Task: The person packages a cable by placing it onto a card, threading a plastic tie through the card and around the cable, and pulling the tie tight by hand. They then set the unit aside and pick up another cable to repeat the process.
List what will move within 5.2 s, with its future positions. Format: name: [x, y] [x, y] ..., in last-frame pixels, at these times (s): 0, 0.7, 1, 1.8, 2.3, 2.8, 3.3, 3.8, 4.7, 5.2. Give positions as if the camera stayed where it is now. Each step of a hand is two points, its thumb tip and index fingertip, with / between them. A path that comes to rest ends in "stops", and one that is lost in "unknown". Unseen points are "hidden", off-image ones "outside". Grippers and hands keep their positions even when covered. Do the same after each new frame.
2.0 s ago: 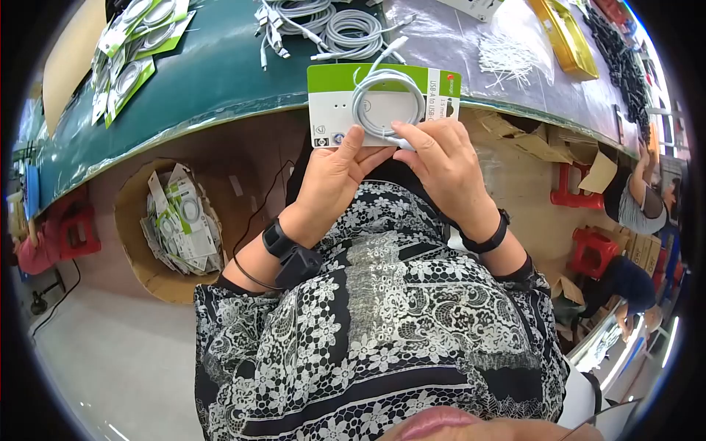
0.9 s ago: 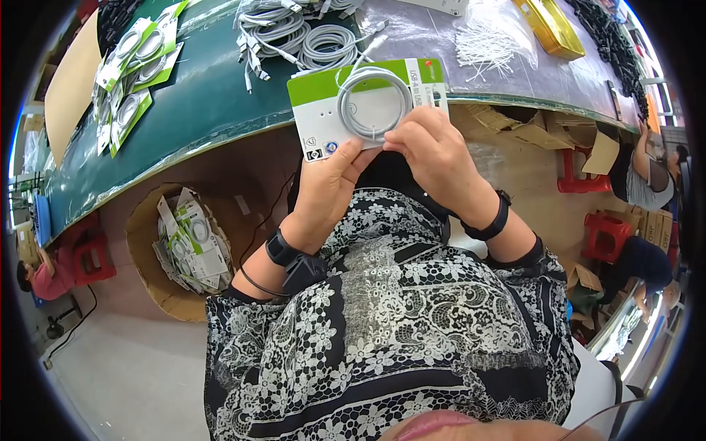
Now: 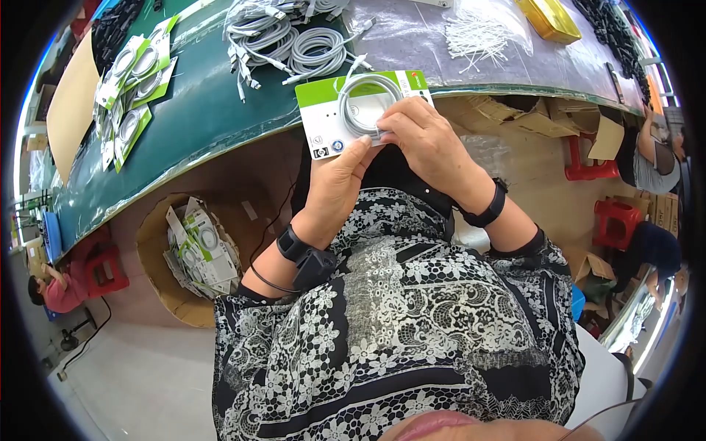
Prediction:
green and white packaging card: [365, 114] [373, 116] [377, 116] [386, 122] [380, 119] [388, 101] [381, 103] [377, 97] [380, 74] [387, 75]
coiled white USB cable: [371, 106] [368, 110] [378, 110] [380, 128] [385, 124] [398, 106] [393, 106] [388, 99] [387, 79] [402, 74]
white plastic zip tie: [367, 137] [365, 143] [369, 143] [414, 134] hidden hidden hidden hidden hidden hidden
left hand: [364, 139]/[360, 111] [355, 143]/[357, 123] [354, 142]/[353, 129] [326, 114]/[340, 95] [355, 120]/[365, 113] [367, 122]/[374, 107] [363, 126]/[362, 102] [359, 114]/[363, 96] [367, 117]/[362, 104] [359, 130]/[350, 123]
right hand: [389, 139]/[385, 126] [383, 153]/[378, 148] [375, 155]/[366, 148] [428, 118]/[407, 118] [414, 89]/[409, 90] [395, 138]/[401, 129] [395, 136]/[411, 82] [387, 134]/[386, 114] [391, 104]/[390, 91] [406, 104]/[410, 92]

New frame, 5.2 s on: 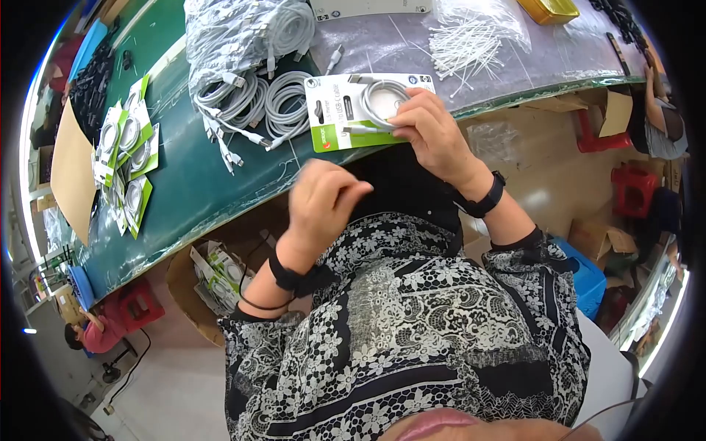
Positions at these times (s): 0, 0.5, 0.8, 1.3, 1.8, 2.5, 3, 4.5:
green and white packaging card: [371, 111] [369, 122] [366, 123] [336, 118] [340, 70] [315, 12] [308, 12] [390, 59]
coiled white USB cable: [385, 106] [389, 116] [387, 118] [345, 115] [322, 77] hidden hidden [390, 56]
white plastic zip tie: hidden hidden hidden hidden hidden [351, 82] [356, 67] [369, 115]
left hand: [354, 174]/[344, 171] [353, 140]/[364, 135] [356, 145]/[359, 142] [312, 145]/[313, 136] [294, 114]/[313, 101] [307, 74]/[314, 64] [305, 78]/[314, 65] [345, 90]/[378, 81]
right hand: [396, 134]/[396, 124] [402, 140]/[399, 134] [405, 147]/[404, 141] [457, 77]/[462, 73] [422, 75]/[428, 74] [405, 85]/[400, 83] [406, 79]/[402, 74] [410, 94]/[415, 69]

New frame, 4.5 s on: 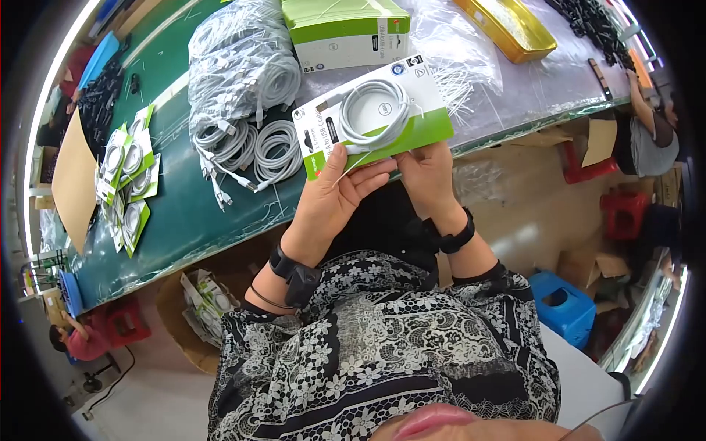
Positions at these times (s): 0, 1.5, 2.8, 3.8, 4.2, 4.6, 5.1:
green and white packaging card: [373, 116] [403, 184] [398, 185] [350, 129] [342, 128] [339, 133] [352, 153]
coiled white USB cable: [373, 114] hidden hidden [363, 129] [361, 129] [366, 132] [377, 142]
white plastic zip tie: [355, 165] hidden hidden [386, 164] [380, 164] [378, 166] [325, 154]
white plastic zip tie: hidden hidden hidden [334, 92] [333, 97] [339, 103] [343, 110]
left hand: [335, 144]/[363, 135] [362, 200]/[363, 183] [360, 200]/[364, 180] [330, 166]/[330, 136] [327, 167]/[321, 136] [332, 173]/[319, 140] [346, 189]/[335, 160]
right hand: [390, 146]/[395, 124] [382, 180]/[390, 175] [384, 199]/[385, 191] [401, 173]/[394, 153] [401, 173]/[394, 156] [400, 174]/[391, 156] [395, 177]/[392, 165]

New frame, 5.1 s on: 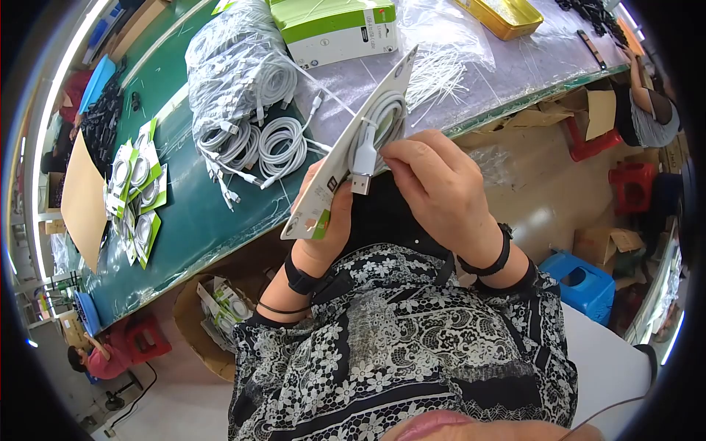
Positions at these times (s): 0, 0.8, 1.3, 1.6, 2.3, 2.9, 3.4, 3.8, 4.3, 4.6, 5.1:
green and white packaging card: [351, 143] [370, 137] [364, 133] [356, 133] [355, 140] [353, 131] [364, 126] [382, 142] [388, 142] [379, 137] [380, 160]
coiled white USB cable: [376, 130] [384, 137] [378, 131] [370, 127] [372, 133] [368, 132] [383, 145] [389, 162] [387, 166] [379, 164] [385, 180]
white plastic zip tie: [320, 146] [386, 179] [388, 162] [378, 156] [375, 159] [365, 155] hidden hidden hidden hidden hidden
white plastic zip tie: [336, 100] [359, 99] [354, 98] [343, 98] [359, 103] [355, 98] hidden hidden hidden hidden hidden
left hand: [348, 182]/[333, 152] [342, 174]/[358, 151] [343, 165]/[360, 148] [339, 164]/[353, 151] [342, 162]/[354, 152] [384, 153]/[391, 147] [382, 152]/[371, 135] [379, 163]/[365, 144] [384, 160]/[362, 144] [377, 158]/[355, 144] [381, 174]/[363, 162]
right hand: [397, 164]/[391, 151] [387, 170]/[386, 141] [391, 161]/[386, 146] [378, 168]/[369, 163] [432, 124]/[432, 102] [394, 135]/[419, 84] [391, 125]/[396, 81] [385, 149]/[374, 137] [385, 153]/[374, 151] [385, 147]/[377, 143] [380, 155]/[372, 151]

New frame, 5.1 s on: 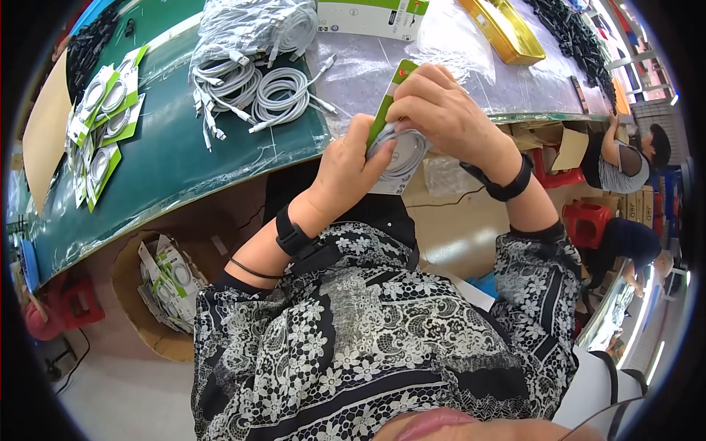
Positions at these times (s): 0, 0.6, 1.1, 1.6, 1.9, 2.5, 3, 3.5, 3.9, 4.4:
green and white packaging card: [399, 130] [380, 109] [371, 100] [361, 97] [354, 122] [356, 225] [355, 235] [360, 239] [352, 236] [352, 240]
coiled white USB cable: [398, 151] [379, 131] [376, 124] [373, 121] [363, 143] [359, 228] [358, 239] stops
white plastic zip tie: hidden hidden hidden hidden hidden [367, 177] [359, 201] [360, 205] [353, 200] [347, 204]
left hand: [392, 146]/[377, 129] [361, 113]/[358, 108] [362, 117]/[351, 108] [357, 125]/[345, 114] [341, 145]/[335, 132] [341, 212]/[352, 195] [343, 234]/[350, 222] [345, 234]/[350, 227] [329, 233]/[332, 221] [336, 234]/[339, 227]
right hand: [403, 125]/[399, 117] [429, 86]/[435, 63] [400, 116]/[406, 103] [402, 106]/[406, 96] [397, 135]/[397, 112] [374, 211]/[370, 201] [369, 231]/[371, 221] [374, 232]/[373, 224] [377, 232]/[373, 220] [371, 239]/[370, 229]

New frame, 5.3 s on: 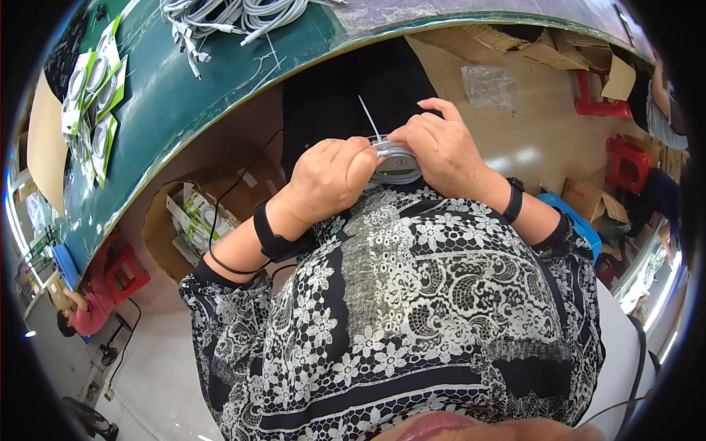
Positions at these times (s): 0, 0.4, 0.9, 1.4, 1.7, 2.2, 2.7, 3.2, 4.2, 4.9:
green and white packaging card: [384, 161] [383, 157] [381, 152] [381, 164] [377, 161] [381, 163] [386, 164] [390, 165] [394, 168] [390, 29]
coiled white USB cable: [394, 163] [390, 159] [388, 154] [384, 165] [383, 164] [387, 167] [389, 169] [396, 168] [406, 173] [409, 50]
left hand: [375, 159]/[369, 154] [375, 154]/[362, 153] [372, 146]/[359, 147] [365, 153]/[364, 150] [367, 151]/[364, 147] [370, 161]/[359, 156] [363, 165]/[360, 161] [370, 169]/[370, 163] [389, 167]/[394, 146] [326, 63]/[309, 48]
right hand: [404, 148]/[398, 137] [405, 147]/[402, 138] [399, 142]/[387, 125] [395, 146]/[378, 129] [396, 150]/[375, 131] [396, 144]/[389, 132] [396, 146]/[394, 137] [398, 149]/[398, 140] [381, 149]/[377, 156] [429, 58]/[415, 32]

